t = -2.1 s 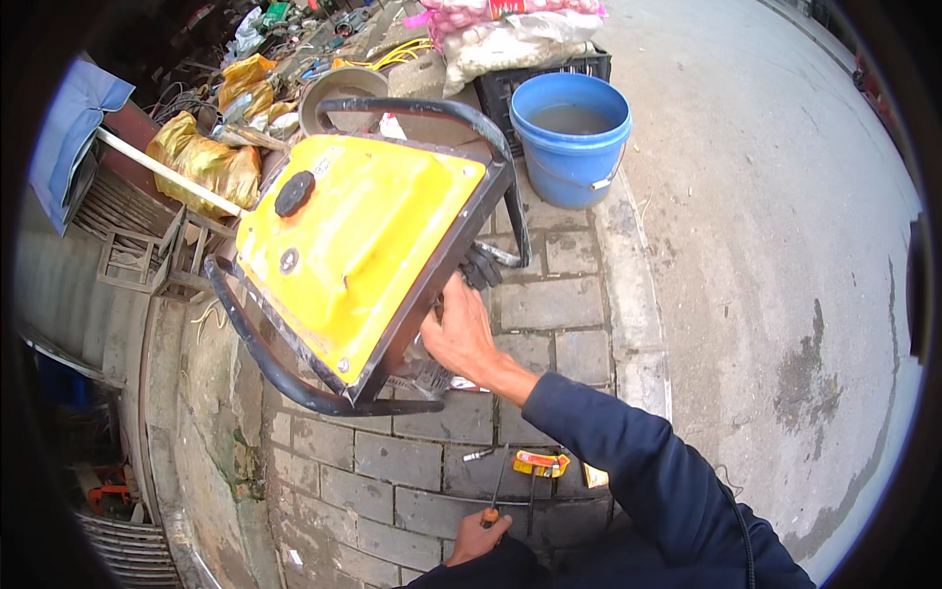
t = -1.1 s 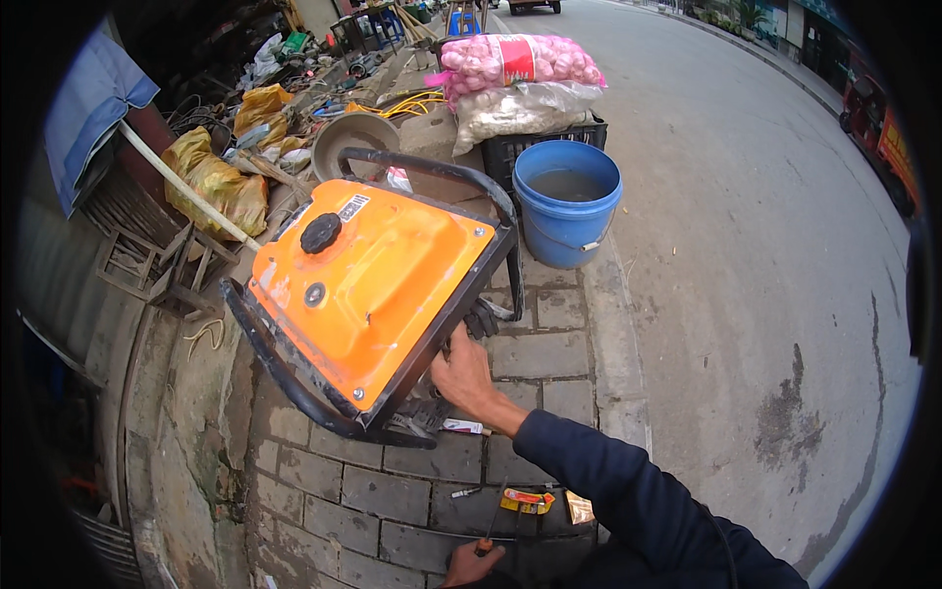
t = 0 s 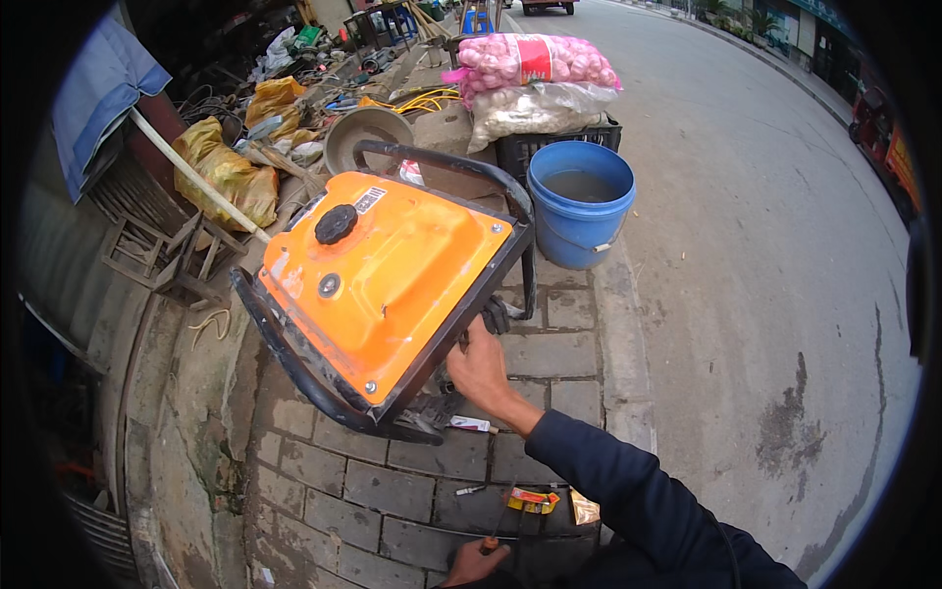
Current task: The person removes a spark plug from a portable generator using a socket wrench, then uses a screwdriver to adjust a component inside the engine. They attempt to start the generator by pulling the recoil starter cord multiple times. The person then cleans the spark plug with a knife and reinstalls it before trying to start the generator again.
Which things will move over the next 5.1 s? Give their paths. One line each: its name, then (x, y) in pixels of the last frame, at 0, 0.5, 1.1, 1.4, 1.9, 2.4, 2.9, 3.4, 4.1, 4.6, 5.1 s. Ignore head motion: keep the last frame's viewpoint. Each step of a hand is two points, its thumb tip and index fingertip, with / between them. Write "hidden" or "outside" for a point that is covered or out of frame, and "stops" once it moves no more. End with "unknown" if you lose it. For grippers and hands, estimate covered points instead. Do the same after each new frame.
right hand: (451, 337)/(457, 316) (447, 333)/(456, 317) (448, 342)/(457, 327) (452, 344)/(460, 326) (449, 337)/(456, 315) (445, 342)/(459, 322) (441, 345)/(455, 330) (449, 338)/(461, 315) (446, 336)/(461, 324) (443, 347)/(458, 338) (440, 344)/(454, 332)

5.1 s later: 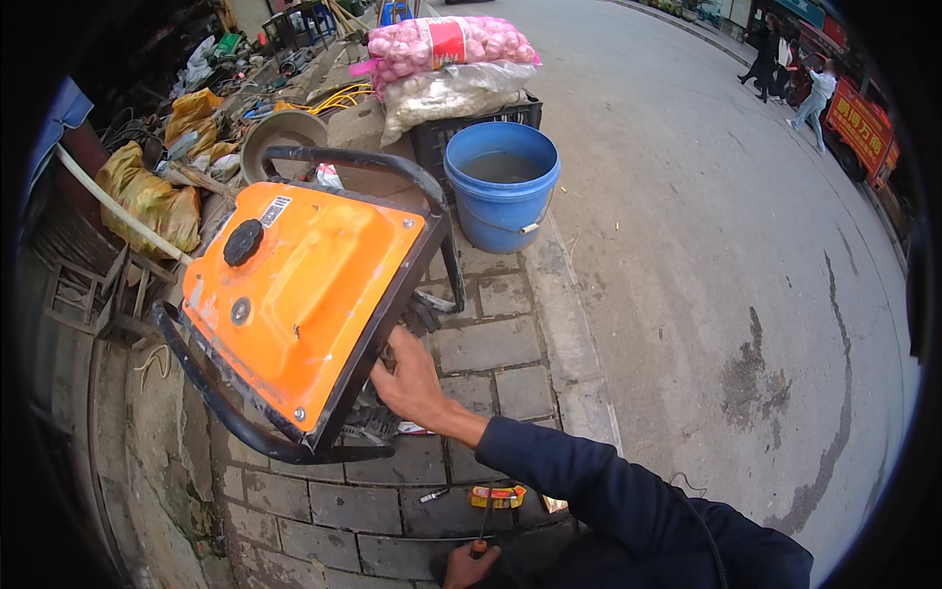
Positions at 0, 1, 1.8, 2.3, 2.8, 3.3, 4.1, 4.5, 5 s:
silver tubular socket wrench: hidden hidden hidden hidden hidden hidden (399, 344) (414, 342) (447, 358)
right hand: (368, 355)/(380, 340) (376, 353)/(387, 341) (375, 352)/(389, 336) (378, 355)/(389, 341) (378, 355)/(394, 341) (378, 347)/(392, 333) (386, 347)/(395, 335) (416, 337)/(422, 330) (480, 340)/(476, 346)

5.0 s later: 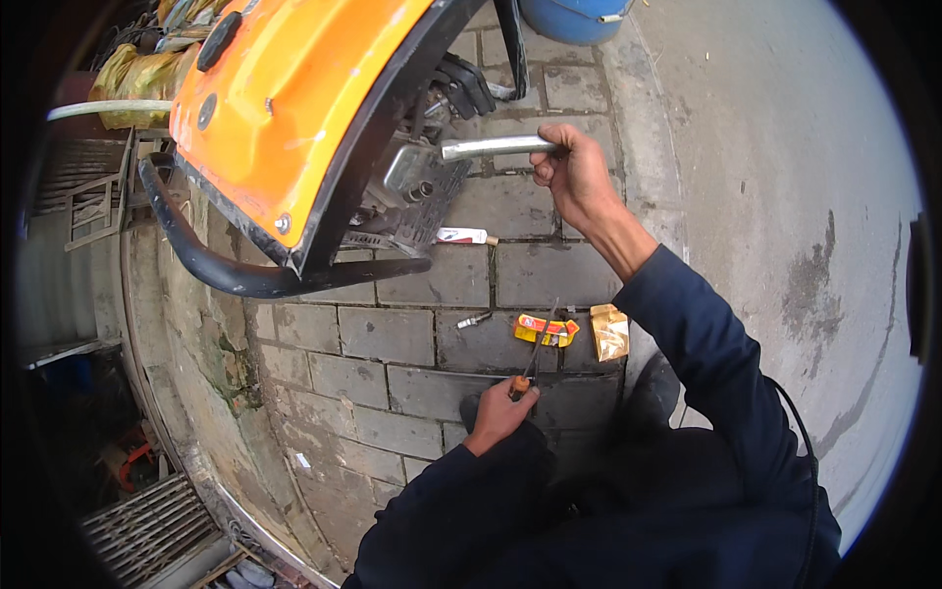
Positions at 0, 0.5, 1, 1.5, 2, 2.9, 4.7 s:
orange-handled screwdriver: (533, 358) (548, 376) (552, 376) (561, 371) (562, 372) (559, 374) (558, 378)
silver tubular socket wrench: (500, 146) (527, 229) (525, 232) stops
right hand: (546, 128)/(540, 136) (555, 207)/(559, 209) (425, 182)/(421, 155) (378, 163)/(353, 136) (388, 157)/(354, 131) (382, 151)/(357, 121) (364, 148)/(350, 118)

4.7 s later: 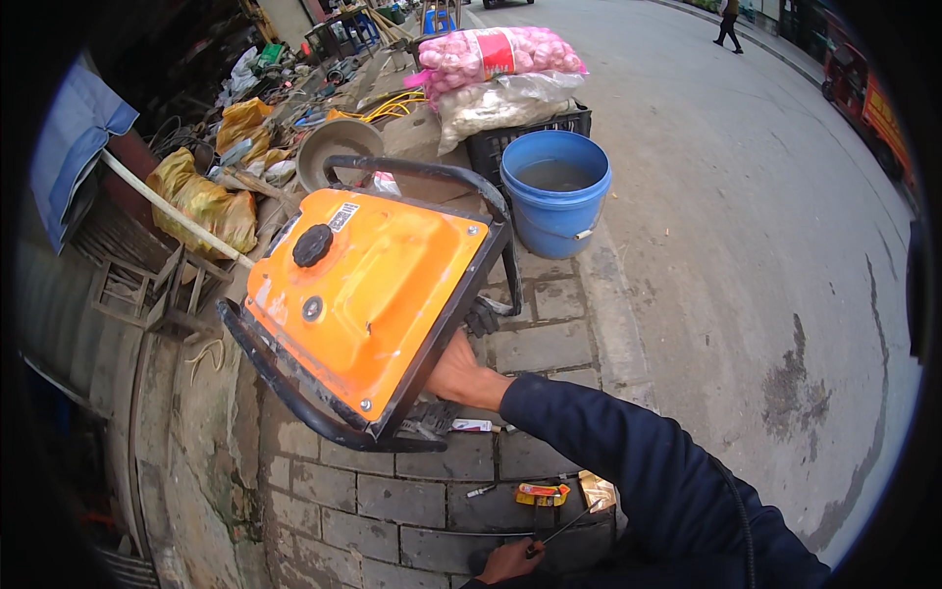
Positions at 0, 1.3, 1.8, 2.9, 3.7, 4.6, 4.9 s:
spark plug with black threads: hidden (470, 338) (514, 361) (513, 377) (484, 435) stops
left hand: (543, 553)/(531, 549) (545, 548)/(534, 547) (539, 553)/(529, 548) (516, 502)/(515, 496) (486, 441)/(492, 434) stops
right hand: (407, 354)/(396, 329) (470, 342)/(477, 337) (531, 357)/(532, 370) (530, 374)/(531, 394) (500, 431)/(500, 454) stops

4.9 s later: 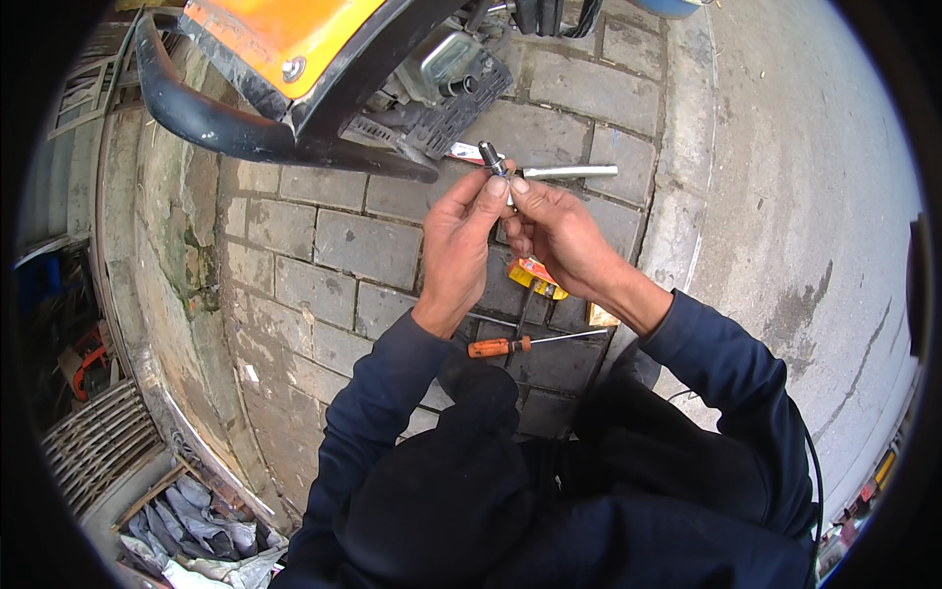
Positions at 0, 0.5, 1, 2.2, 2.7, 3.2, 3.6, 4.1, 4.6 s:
spark plug with black threads: (497, 171) (489, 177) (487, 179) (481, 185) (441, 238) (426, 259) (472, 212) (515, 159) (511, 162)
spark plug with silver body: (468, 250) (468, 250) (468, 250) (468, 250) (468, 250) (440, 248) (522, 156) (538, 136) (534, 139)
left hand: (498, 179)/(514, 166) (480, 179)/(513, 166) (474, 182)/(512, 167) (465, 187)/(504, 165) (439, 240)/(452, 224) (428, 264)/(434, 248) (476, 220)/(479, 196) (516, 165)/(525, 150) (511, 163)/(519, 147)
right hand: (517, 177)/(509, 212) (505, 193)/(499, 221) (503, 195)/(499, 223) (485, 211)/(500, 230) (544, 207)/(556, 211) (463, 255)/(457, 237) (544, 144)/(540, 147) (563, 132)/(555, 144) (555, 139)/(543, 147)

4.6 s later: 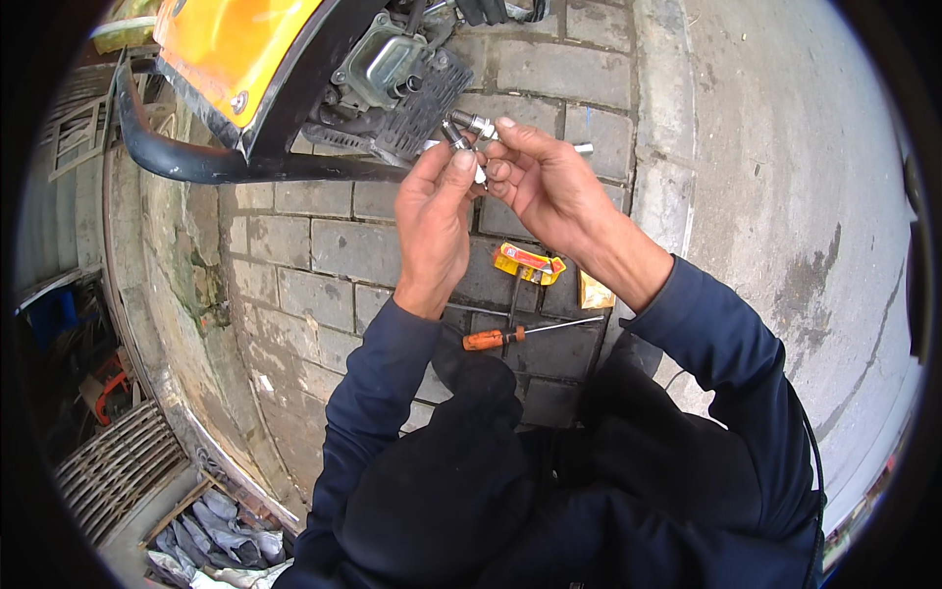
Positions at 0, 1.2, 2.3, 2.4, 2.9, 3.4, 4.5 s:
spark plug with black threads: (465, 152) (462, 154) (456, 167) (457, 169) (455, 197) (455, 201) (461, 203)
spark plug with silver body: (480, 125) (479, 128) (501, 179) (506, 191) stops
left hand: (463, 152)/(473, 136) (457, 153)/(470, 137) (445, 169)/(473, 144) (447, 172)/(474, 147) (449, 201)/(464, 181) (446, 202)/(467, 186) (451, 205)/(474, 187)
right hand: (507, 123)/(498, 133) (506, 125)/(493, 135) (507, 180)/(508, 177) (509, 195)/(510, 190) (519, 200)/(525, 191) (517, 201)/(527, 190) (518, 211)/(528, 188)

